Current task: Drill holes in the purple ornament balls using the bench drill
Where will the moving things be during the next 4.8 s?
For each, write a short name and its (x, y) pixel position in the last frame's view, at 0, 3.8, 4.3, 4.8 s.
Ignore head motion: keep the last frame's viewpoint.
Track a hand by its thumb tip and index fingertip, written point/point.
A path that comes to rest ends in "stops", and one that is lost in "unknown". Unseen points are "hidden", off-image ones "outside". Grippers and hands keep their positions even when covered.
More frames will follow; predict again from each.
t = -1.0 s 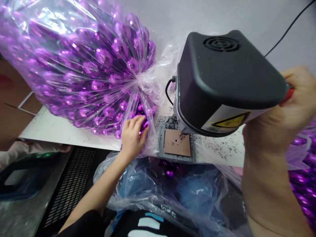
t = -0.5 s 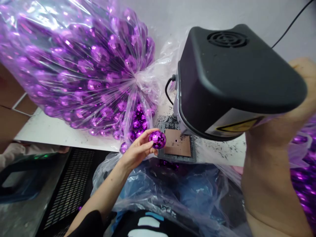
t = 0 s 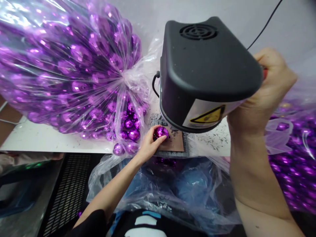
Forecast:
purple faceted ornament ball: (161, 134) (168, 148) hidden hidden
drill feed lever with red grip: (264, 73) hidden hidden (270, 96)
left hand: (165, 135)/(163, 127) (175, 153)/(172, 139) (135, 130)/(138, 124) (132, 127)/(131, 114)

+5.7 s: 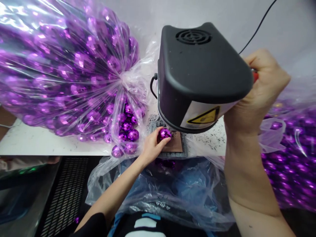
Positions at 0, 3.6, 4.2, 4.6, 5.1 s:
purple faceted ornament ball: (164, 136) (159, 166) hidden hidden hidden
purple faceted ornament ball: hidden hidden (144, 135) (159, 139) (159, 134)
left hand: (169, 137)/(165, 129) (149, 153)/(153, 146) (137, 133)/(142, 123) (166, 144)/(160, 131) (159, 132)/(160, 127)

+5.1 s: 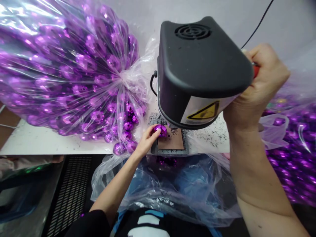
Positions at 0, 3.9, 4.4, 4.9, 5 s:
purple faceted ornament ball: (160, 132) (173, 164) hidden hidden hidden
left hand: (160, 129)/(161, 125) (180, 174)/(180, 154) (127, 146)/(137, 137) (141, 140)/(142, 132) (142, 140)/(143, 131)

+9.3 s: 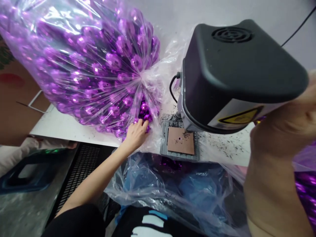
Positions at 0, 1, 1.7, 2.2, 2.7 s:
purple faceted ornament ball: (145, 127) (170, 145) (181, 139) (174, 131) (178, 133)
left hand: (147, 130)/(148, 121) (173, 150)/(170, 138) (185, 146)/(182, 132) (179, 133)/(175, 127) (182, 136)/(177, 129)
right hand: outside/(265, 96) (289, 52)/(289, 91) (303, 45)/(283, 85) (302, 44)/(288, 83) (297, 48)/(289, 84)

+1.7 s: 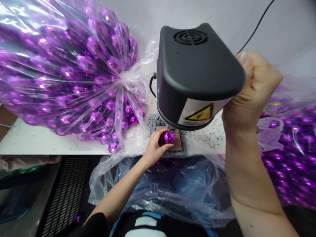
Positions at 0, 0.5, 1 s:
purple faceted ornament ball: (168, 138) (160, 131) (165, 132)
left hand: (172, 144)/(168, 131) (165, 132)/(161, 126) (169, 135)/(164, 129)

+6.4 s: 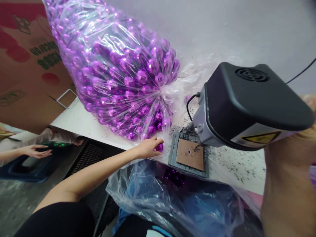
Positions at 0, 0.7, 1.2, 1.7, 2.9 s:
purple faceted ornament ball: (159, 146) (179, 164) (176, 155) (175, 152) (185, 156)
left hand: (161, 151)/(164, 142) (176, 156)/(182, 155) (173, 148)/(181, 153) (179, 152)/(175, 147) (189, 163)/(186, 147)
right hand: (295, 99)/(300, 122) (295, 95)/(303, 121) (307, 91)/(305, 119) (304, 91)/(306, 120) (313, 91)/(307, 121)

